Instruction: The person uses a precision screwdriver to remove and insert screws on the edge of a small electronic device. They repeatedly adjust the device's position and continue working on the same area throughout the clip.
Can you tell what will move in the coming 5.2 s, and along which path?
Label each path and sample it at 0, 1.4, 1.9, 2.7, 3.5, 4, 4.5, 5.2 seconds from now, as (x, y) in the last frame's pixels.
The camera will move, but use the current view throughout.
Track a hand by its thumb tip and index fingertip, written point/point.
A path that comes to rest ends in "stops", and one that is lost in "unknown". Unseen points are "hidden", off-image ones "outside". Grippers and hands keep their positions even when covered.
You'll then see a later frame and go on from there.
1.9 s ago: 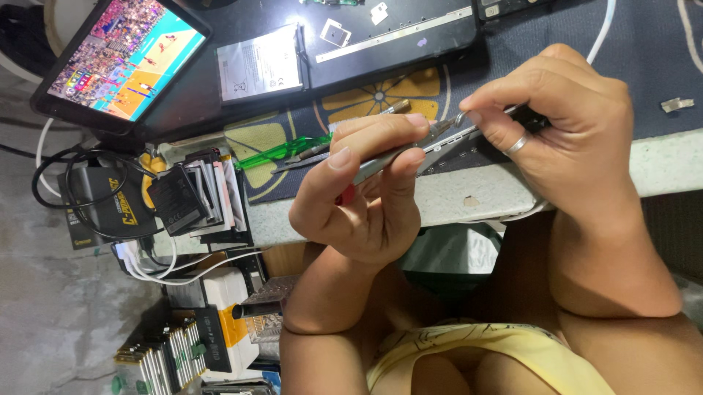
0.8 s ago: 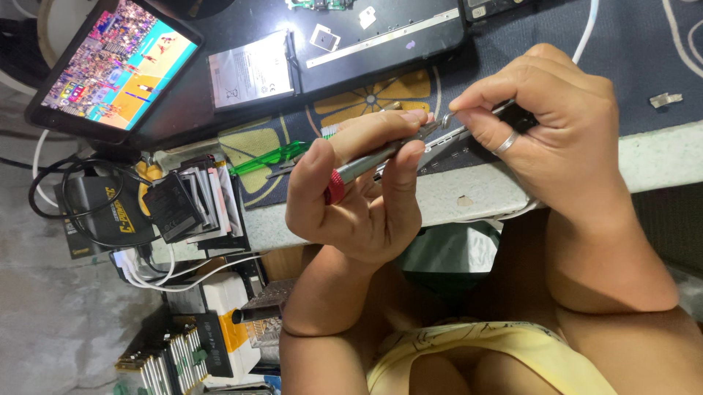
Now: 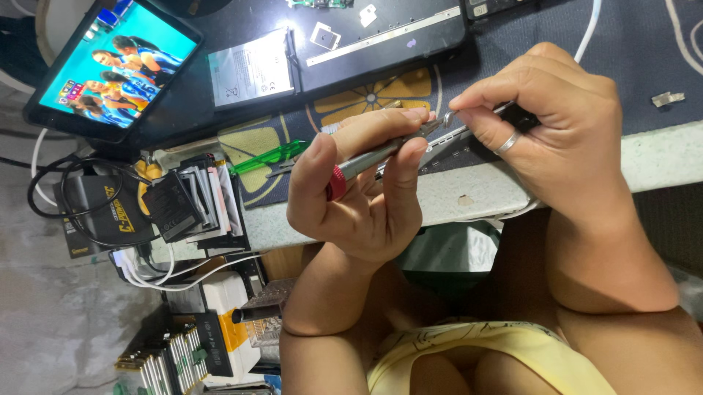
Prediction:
silver precision screwdriver with red cap: (380, 155) (370, 148) (367, 148) (367, 147) (357, 140) (356, 139) (356, 139) (347, 141)
left hand: (416, 148)/(321, 144) (397, 148)/(287, 140) (395, 147)/(287, 137) (396, 145)/(289, 137) (381, 141)/(272, 122) (383, 140)/(278, 124) (384, 142)/(285, 123) (373, 141)/(257, 121)
right hand: (466, 110)/(470, 105) (460, 117)/(469, 100) (461, 115)/(467, 100) (462, 113)/(466, 105) (457, 114)/(469, 106) (459, 114)/(470, 107) (462, 112)/(471, 102) (447, 133)/(463, 110)

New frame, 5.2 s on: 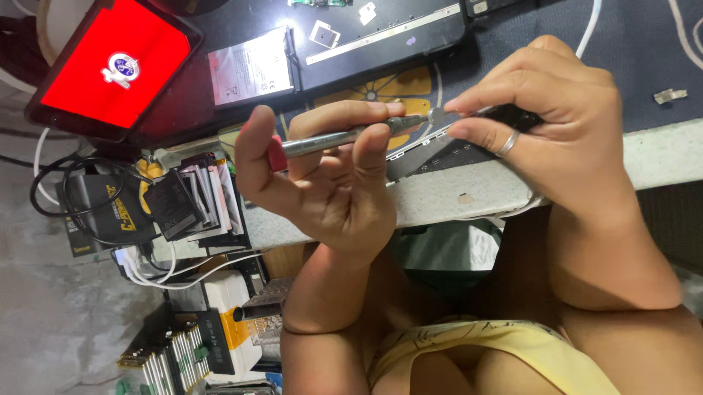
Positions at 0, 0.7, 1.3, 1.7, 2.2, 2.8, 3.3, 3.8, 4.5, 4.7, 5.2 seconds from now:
silver precision screwdriver with red cap: (348, 136) (312, 120) (314, 112) (318, 113) (271, 118) (274, 120) (279, 123) (279, 122) (278, 126) (279, 126) (296, 124)
left hand: (374, 136)/(257, 115) (321, 114)/(221, 100) (311, 106)/(226, 87) (313, 108)/(232, 87) (244, 107)/(189, 99) (251, 105)/(194, 104) (254, 105)/(200, 105) (257, 110)/(204, 105) (263, 110)/(206, 109) (266, 107)/(210, 107) (283, 102)/(232, 97)
right hand: (449, 129)/(465, 106) (449, 135)/(461, 111) (441, 146)/(457, 119) (440, 145)/(458, 120) (454, 141)/(463, 125) (436, 143)/(441, 126) (434, 143)/(439, 123) (433, 143)/(438, 123) (434, 143)/(437, 124) (431, 145)/(438, 123) (422, 156)/(433, 131)

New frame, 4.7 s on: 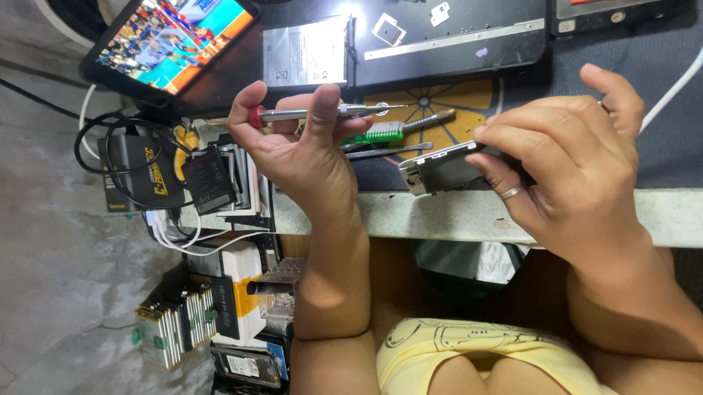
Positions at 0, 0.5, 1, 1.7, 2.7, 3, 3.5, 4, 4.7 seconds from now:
silver precision screwdriver with red cap: (327, 112) (344, 113) (374, 114) (376, 117) (375, 118) (375, 119) (374, 122) (374, 126) (369, 141)
left hand: (320, 92)/(263, 82) (338, 90)/(286, 77) (367, 87)/(321, 76) (377, 94)/(326, 80) (376, 99)/(322, 82) (379, 100)/(325, 82) (380, 105)/(323, 93) (384, 109)/(321, 100) (374, 149)/(229, 141)
right hand: (475, 156)/(488, 135) (465, 166)/(481, 142) (463, 140)/(477, 123) (455, 138)/(471, 130) (457, 137)/(473, 134) (457, 137)/(473, 134) (457, 138)/(475, 134) stops

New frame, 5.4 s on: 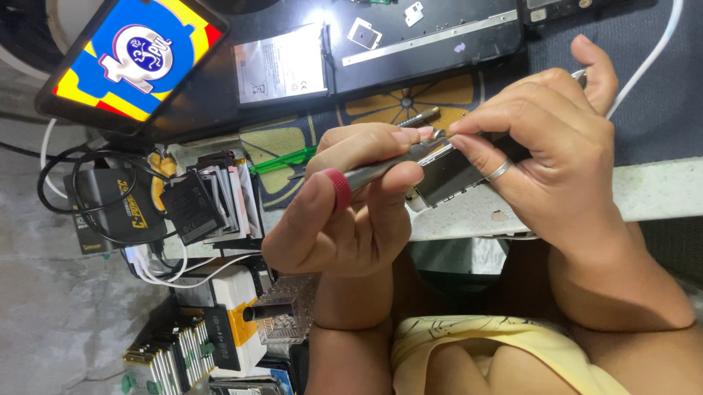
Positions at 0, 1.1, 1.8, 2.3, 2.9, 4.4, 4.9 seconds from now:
silver precision screwdriver with red cap: (387, 166) (383, 161) (382, 161) (381, 162) (379, 162) (348, 157) (393, 112)
phone screen assembly: (492, 147) (490, 147) (491, 146) (491, 146) (491, 147) (499, 141) (507, 151)
left hand: (414, 177)/(309, 179) (413, 168)/(306, 165) (407, 166)/(303, 162) (408, 168)/(295, 164) (404, 169)/(294, 165) (380, 147)/(242, 145) (442, 111)/(376, 85)
right hand: (449, 136)/(466, 132) (447, 141)/(463, 135) (447, 141)/(463, 135) (446, 142)/(461, 136) (446, 144)/(461, 134) (480, 149)/(482, 135) (472, 157)/(481, 135)

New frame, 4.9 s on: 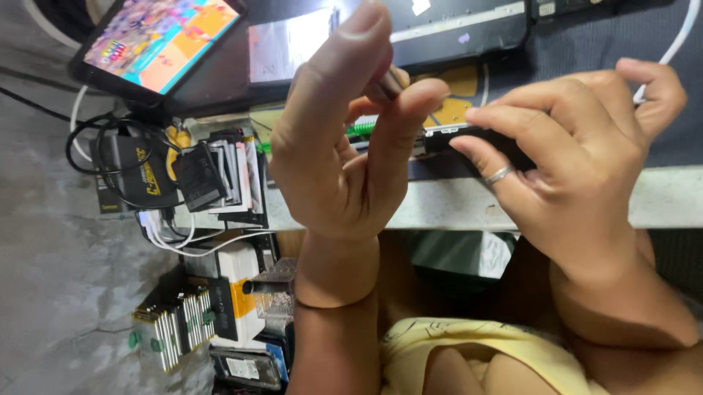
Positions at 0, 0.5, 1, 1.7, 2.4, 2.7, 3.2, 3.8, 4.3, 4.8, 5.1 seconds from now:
silver precision screwdriver with red cap: (388, 84) (409, 82) (416, 84) (422, 79) (427, 85) (428, 85) (418, 85) (422, 91) (421, 105) (421, 96) (424, 114)
phone screen assembly: (507, 140) (514, 134) (515, 136) (515, 136) (517, 136) (516, 136) (505, 154) (513, 153) stops
left hand: (436, 88)/(372, 55) (457, 89)/(401, 14) (466, 87)/(418, 26) (465, 99)/(425, 30) (458, 113)/(422, 43) (458, 110)/(423, 42) (471, 89)/(426, 8) (468, 112)/(419, 54) (470, 116)/(420, 63) (473, 114)/(424, 61) (463, 121)/(409, 70)
right hand: (472, 144)/(483, 124) (489, 143)/(469, 132) (510, 149)/(471, 138) (509, 147)/(471, 137) (508, 146)/(472, 138) (504, 146)/(472, 138) (459, 152)/(474, 132) (454, 153)/(467, 136) (446, 149)/(464, 139) (446, 151)/(466, 134) (448, 151)/(465, 131)

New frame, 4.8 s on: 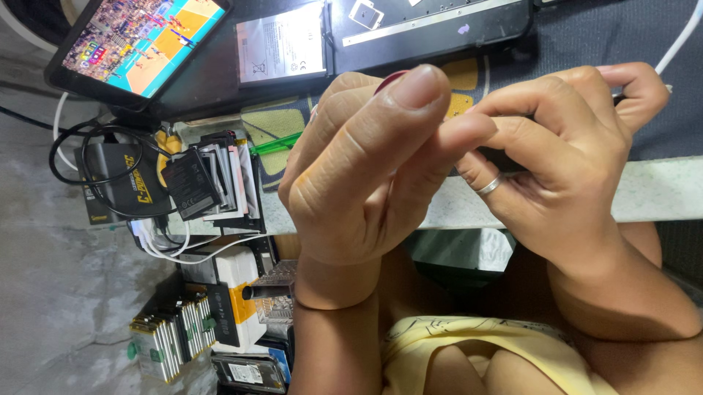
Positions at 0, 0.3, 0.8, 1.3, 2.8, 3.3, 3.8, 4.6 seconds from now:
silver precision screwdriver with red cap: (412, 99) (416, 118) (411, 129) (414, 126) (382, 80) (382, 77) (389, 76) (320, 166)
phone screen assembly: (514, 154) (513, 153) (512, 155) (513, 155) (508, 138) (508, 137) (507, 146) (497, 145)
left hand: (468, 116)/(414, 61) (458, 124)/(399, 72) (448, 127)/(386, 83) (453, 123)/(391, 77) (432, 75)/(336, 27) (428, 80)/(337, 42) (424, 103)/(349, 54) (341, 164)/(220, 183)
right hand: (441, 152)/(461, 133) (443, 151)/(461, 130) (445, 147)/(463, 130) (446, 148)/(464, 131) (457, 142)/(459, 129) (454, 143)/(458, 129) (443, 147)/(454, 126) (453, 145)/(459, 136)

